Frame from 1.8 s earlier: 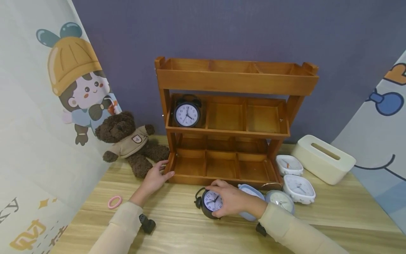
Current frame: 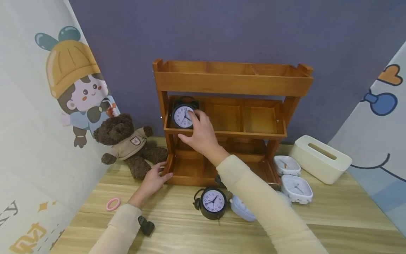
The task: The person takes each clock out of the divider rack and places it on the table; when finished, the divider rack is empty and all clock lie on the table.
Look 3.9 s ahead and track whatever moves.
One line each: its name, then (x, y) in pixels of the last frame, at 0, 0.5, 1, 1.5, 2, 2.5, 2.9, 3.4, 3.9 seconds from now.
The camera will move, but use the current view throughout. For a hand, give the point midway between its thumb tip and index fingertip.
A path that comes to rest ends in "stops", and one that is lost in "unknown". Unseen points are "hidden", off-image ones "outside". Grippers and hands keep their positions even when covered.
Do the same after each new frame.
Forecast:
black twin-bell alarm clock: (184, 116) (184, 115) (183, 115) (184, 114) (187, 113) (181, 129) (181, 163) (178, 194) (177, 203)
right hand: (185, 123) (181, 114) (180, 113) (182, 112) (184, 111) (179, 127) (177, 163) (174, 194) (173, 204)

